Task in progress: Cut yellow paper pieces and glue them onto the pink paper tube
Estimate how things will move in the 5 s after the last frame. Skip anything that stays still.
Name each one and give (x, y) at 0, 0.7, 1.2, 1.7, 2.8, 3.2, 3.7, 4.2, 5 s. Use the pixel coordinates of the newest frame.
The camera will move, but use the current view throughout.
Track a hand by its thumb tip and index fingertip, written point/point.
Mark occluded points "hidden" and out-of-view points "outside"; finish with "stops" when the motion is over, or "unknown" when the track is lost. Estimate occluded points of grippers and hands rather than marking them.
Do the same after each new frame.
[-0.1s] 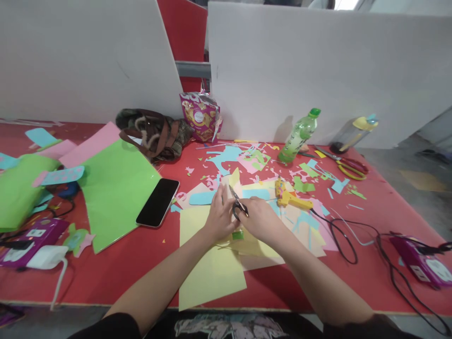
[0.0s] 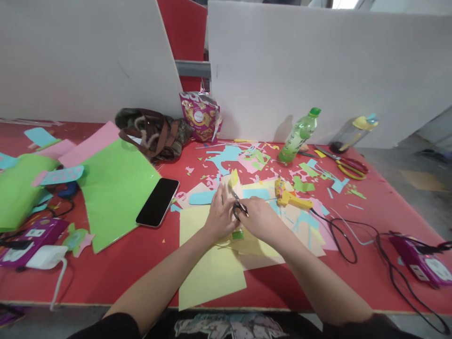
black-handled scissors: (237, 203) (235, 199) (235, 197) (236, 203) (252, 205) (257, 205) stops
yellow hot glue gun: (288, 198) (288, 198) (288, 198) (288, 198) (288, 198) (288, 198) (288, 198) (290, 189) (295, 173)
pink paper tube with green cap and blue wings: (236, 226) (236, 224) (236, 225) (236, 225) (235, 211) stops
left hand: (242, 215)/(239, 201) (241, 213)/(238, 195) (241, 214)/(237, 192) (241, 214)/(236, 201) (233, 191)/(231, 182) (231, 185)/(231, 180) (232, 188)/(226, 174) (238, 185)/(233, 173) (237, 184)/(234, 174)
right hand: (242, 208)/(240, 210) (240, 203)/(238, 205) (239, 200)/(238, 202) (242, 208)/(238, 208) (241, 190)/(236, 184) (238, 184)/(233, 180) (239, 184)/(235, 175) unknown

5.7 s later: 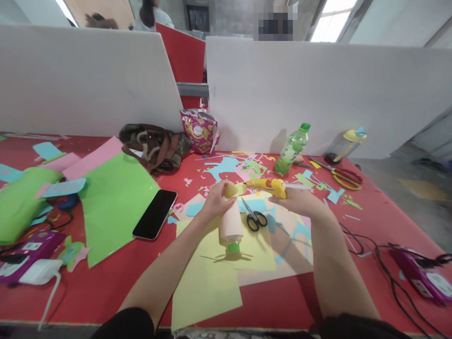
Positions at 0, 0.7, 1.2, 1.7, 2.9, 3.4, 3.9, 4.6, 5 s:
yellow hot glue gun: (272, 186) (271, 186) (272, 187) (272, 191) (266, 187) (271, 198) stops
left hand: (236, 196)/(234, 187) (235, 197)/(234, 187) (235, 196)/(234, 188) (235, 195)/(233, 187) (235, 196)/(231, 184) (234, 197)/(228, 181) (230, 193)/(226, 190) (229, 187)/(226, 184) (231, 187)/(229, 178)
right hand: (271, 196)/(276, 200) (269, 197)/(274, 201) (271, 199)/(277, 202) (274, 202)/(277, 202) (274, 194)/(274, 187) (241, 191)/(238, 188) (233, 187)/(232, 185) (234, 186)/(231, 184) (231, 189)/(234, 190)

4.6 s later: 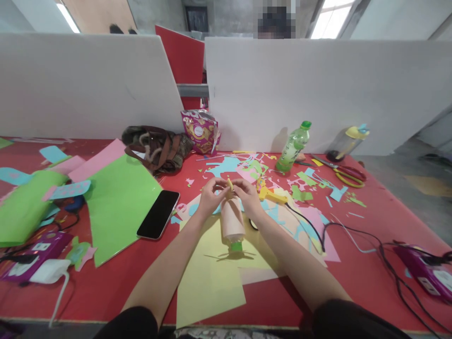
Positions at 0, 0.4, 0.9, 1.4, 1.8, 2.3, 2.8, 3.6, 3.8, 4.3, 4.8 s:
pink paper tube with green cap and blue wings: (232, 219) (232, 219) (232, 219) (232, 219) (232, 219) (232, 219) (232, 219) (232, 219) (231, 217) (230, 210) (230, 183)
small yellow paper fin: (230, 185) (231, 185) (231, 186) (232, 189) (233, 192) (233, 192) (233, 192) (233, 187) (228, 189) (225, 191) (221, 159)
left hand: (231, 186)/(228, 183) (232, 187)/(231, 177) (233, 181)/(230, 182) (233, 184)/(231, 185) (236, 188)/(235, 189) (235, 187)/(235, 189) (235, 187)/(234, 189) (231, 183)/(231, 183) (228, 187)/(226, 182) (236, 229)/(225, 208) (235, 201)/(224, 184)
right hand: (235, 186)/(233, 184) (233, 189)/(236, 189) (236, 188)/(237, 190) (252, 204)/(252, 206) (236, 187)/(238, 189) (235, 187)/(239, 188) (234, 189)/(241, 191) (244, 199)/(245, 199) (243, 215)/(243, 214) (234, 230)/(237, 208) (237, 199)/(237, 184)

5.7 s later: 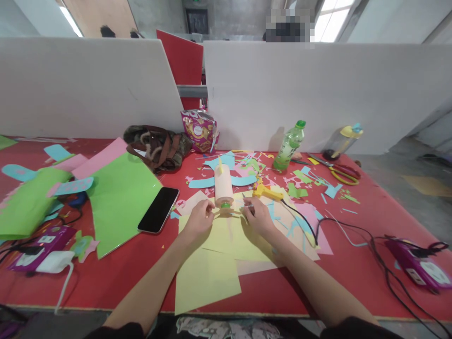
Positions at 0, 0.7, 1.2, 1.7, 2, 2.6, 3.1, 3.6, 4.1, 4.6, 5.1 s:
black-handled scissors: (250, 208) (253, 211) (259, 213) (268, 210) (274, 211) (264, 218) (261, 218) (261, 218) (245, 230) (245, 227) (241, 225)
yellow paper sheet with narrow strip: (249, 240) (249, 240) (254, 238) (258, 237) (259, 233) (243, 208) (243, 211) (237, 202) (226, 193) (233, 194) (230, 194)
left hand: (211, 211)/(216, 209) (234, 249)/(244, 243) (234, 239)/(246, 236) (242, 247)/(240, 232) (246, 244)/(250, 229) (235, 219)/(235, 207) (235, 220)/(236, 215) (228, 212)/(229, 203) (226, 206)/(220, 196) (232, 214)/(227, 201) (231, 213)/(227, 206)
right hand: (247, 206)/(243, 201) (262, 215)/(255, 212) (268, 217)/(263, 218) (267, 211)/(273, 211) (265, 207)/(277, 211) (252, 218)/(263, 212) (254, 220)/(264, 213) (253, 215)/(262, 215) (247, 237)/(244, 232) stops

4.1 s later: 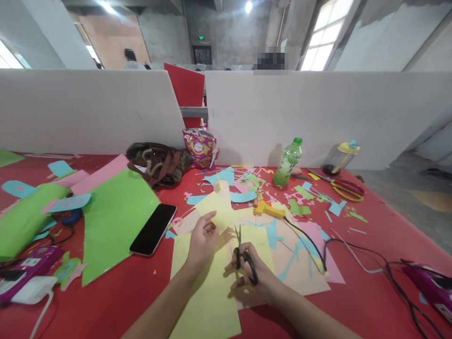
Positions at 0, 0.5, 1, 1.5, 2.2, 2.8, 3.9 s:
yellow paper sheet with narrow strip: (222, 212) (229, 214) (227, 215) (229, 215) (230, 216) (228, 214) (229, 212)
left hand: (223, 224)/(217, 213) (230, 234)/(225, 219) (229, 233)/(225, 224) (232, 234)/(226, 223) (233, 237)/(228, 226) (227, 235)/(227, 224) (226, 233)/(230, 225)

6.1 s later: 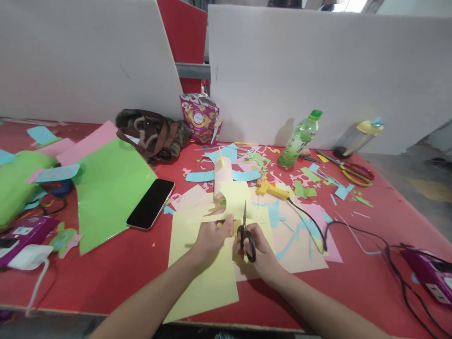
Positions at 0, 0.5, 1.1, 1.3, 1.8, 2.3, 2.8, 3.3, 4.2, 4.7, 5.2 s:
yellow paper sheet with narrow strip: (237, 200) (239, 197) (239, 200) (240, 201) (242, 200) (244, 204) (245, 205) (246, 206) (246, 207) (244, 210) (246, 211)
left hand: (235, 213)/(233, 221) (229, 207)/(223, 222) (236, 212)/(233, 230) (237, 214)/(233, 234) (234, 210)/(229, 225) (228, 206)/(224, 219) (236, 212)/(230, 226) (234, 210)/(226, 223) (232, 208)/(226, 220) (230, 209)/(227, 219) (235, 214)/(231, 223)
right hand: (247, 235)/(249, 236) (243, 235)/(250, 236) (244, 237)/(247, 238) (246, 238)/(246, 238) (244, 236)/(249, 239) (241, 238)/(249, 239) (244, 239)/(247, 239) (242, 239)/(249, 240) (243, 241)/(242, 243) (255, 225)/(244, 241) (252, 237)/(245, 239)

